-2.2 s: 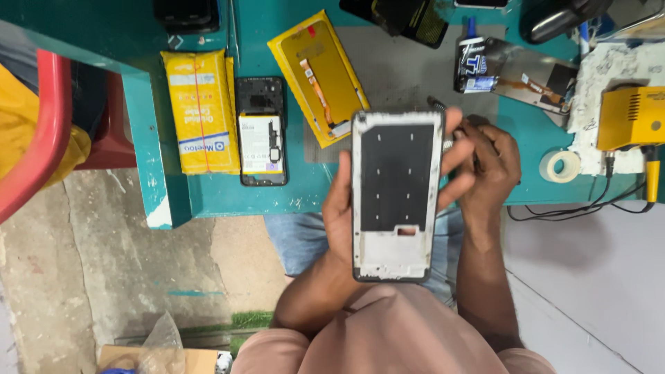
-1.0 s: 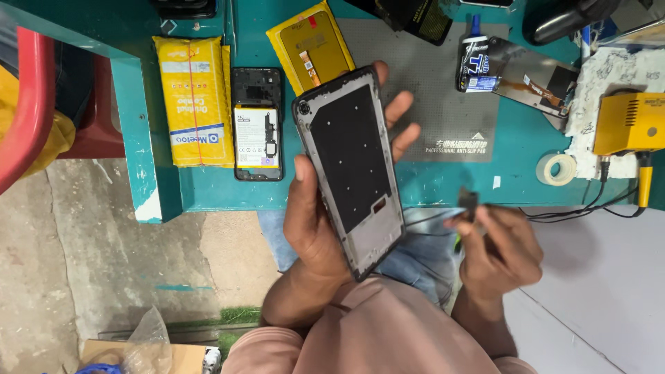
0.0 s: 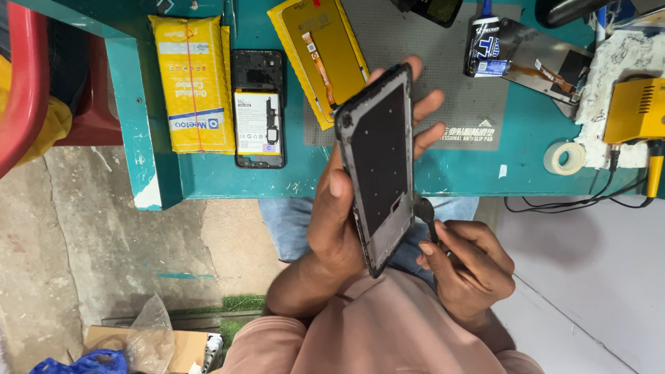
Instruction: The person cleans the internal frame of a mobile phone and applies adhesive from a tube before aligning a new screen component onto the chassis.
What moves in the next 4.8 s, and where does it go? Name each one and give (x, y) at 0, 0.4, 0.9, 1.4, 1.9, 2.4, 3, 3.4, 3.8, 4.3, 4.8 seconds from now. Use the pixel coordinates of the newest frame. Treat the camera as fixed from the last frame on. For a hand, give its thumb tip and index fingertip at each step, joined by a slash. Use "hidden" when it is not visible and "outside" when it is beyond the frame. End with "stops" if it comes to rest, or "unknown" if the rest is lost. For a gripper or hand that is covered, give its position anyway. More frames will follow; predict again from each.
phone chassis frame: (378, 168) (399, 181) (392, 189) (387, 185) (380, 184) (383, 192) (355, 171) (348, 161) (346, 155) (345, 155) (348, 150)
green and black brush: (436, 244) (440, 223) (455, 170) (442, 185) (440, 238) (438, 208) (427, 262) (435, 260) (419, 262) (414, 254) (430, 245)
left hand: (335, 177)/(379, 85) (359, 189)/(402, 103) (354, 187)/(399, 107) (348, 186)/(393, 113) (340, 190)/(387, 111) (343, 197)/(390, 116) (309, 170)/(357, 88) (298, 157)/(347, 80) (299, 151)/(346, 77) (296, 151)/(346, 77) (295, 138)/(348, 72)
right hand: (423, 239)/(440, 224) (429, 221)/(447, 203) (441, 170)/(466, 148) (430, 184)/(450, 163) (427, 234)/(444, 215) (424, 207)/(446, 186) (410, 263)/(425, 240) (427, 260)/(437, 237) (412, 269)/(414, 244) (409, 264)/(410, 240) (427, 242)/(431, 228)

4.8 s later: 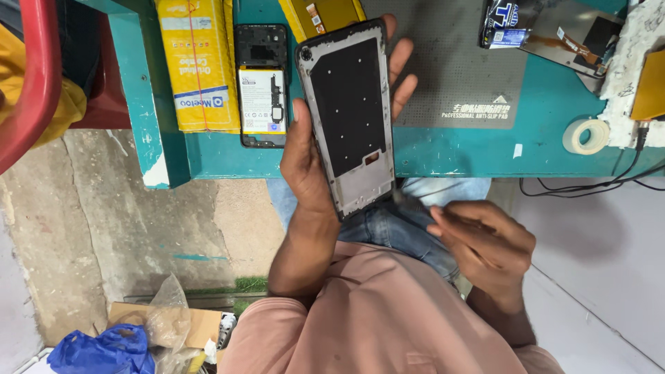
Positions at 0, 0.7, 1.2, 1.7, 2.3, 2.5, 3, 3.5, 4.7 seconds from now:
phone chassis frame: (348, 117) (363, 109) (376, 113) (380, 120) (364, 116) (356, 110) (356, 113) (399, 150) (402, 164)
green and black brush: (436, 220) (415, 227) (407, 228) (395, 220) (386, 222) (396, 240) (398, 235) (447, 164) (460, 73)
left hand: (292, 103)/(347, 35) (300, 81)/(366, 19) (313, 89)/(378, 21) (322, 114)/(390, 35) (308, 118)/(370, 34) (299, 112)/(356, 29) (300, 110)/(354, 32) (354, 121)/(424, 89) (370, 122)/(436, 105)
right hand: (433, 218)/(438, 202) (411, 235)/(412, 219) (401, 227)/(400, 216) (387, 225)/(389, 205) (377, 222)/(383, 202) (388, 242)/(392, 223) (393, 241)/(395, 220) (432, 165)/(427, 164) (478, 68)/(454, 72)

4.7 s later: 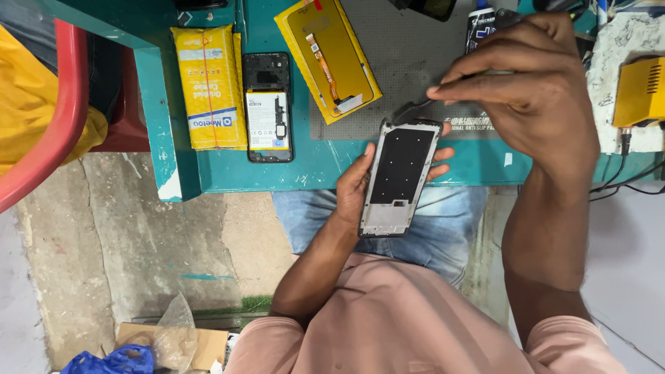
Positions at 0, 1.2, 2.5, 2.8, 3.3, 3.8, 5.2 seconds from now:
phone chassis frame: (399, 178) (380, 168) (370, 148) (368, 145) (379, 136) (379, 136) (390, 154)
green and black brush: (447, 95) (476, 114) (465, 115) (518, 106) (523, 56) (518, 61) (526, 60)
left hand: (368, 139)/(429, 124) (344, 134)/(401, 111) (331, 130)/(364, 96) (330, 130)/(362, 97) (345, 112)/(378, 85) (346, 113)/(379, 88) (351, 125)/(406, 101)
right hand: (463, 89)/(441, 93) (486, 118)/(470, 112) (462, 132)/(476, 107) (511, 127)/(525, 113) (518, 78)/(529, 67) (507, 86)/(534, 68) (417, 183)/(414, 177)

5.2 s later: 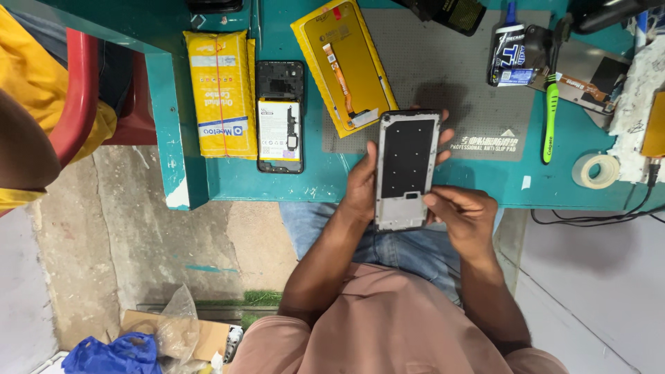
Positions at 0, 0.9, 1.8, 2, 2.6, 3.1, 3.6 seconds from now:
phone chassis frame: (405, 170) (407, 183) (409, 157) (425, 133) (431, 98) stops
left hand: (367, 140)/(425, 116) (412, 259)/(376, 141) (409, 234)/(398, 121) (398, 222)/(392, 111) (405, 201)/(400, 136) (405, 204)/(402, 137) (401, 195)/(396, 146)
right hand: (429, 197)/(426, 191) (436, 207)/(432, 196) (434, 183)/(432, 174) (448, 158)/(445, 153) (448, 126)/(454, 128) (470, 112)/(476, 108) (499, 83)/(523, 61)

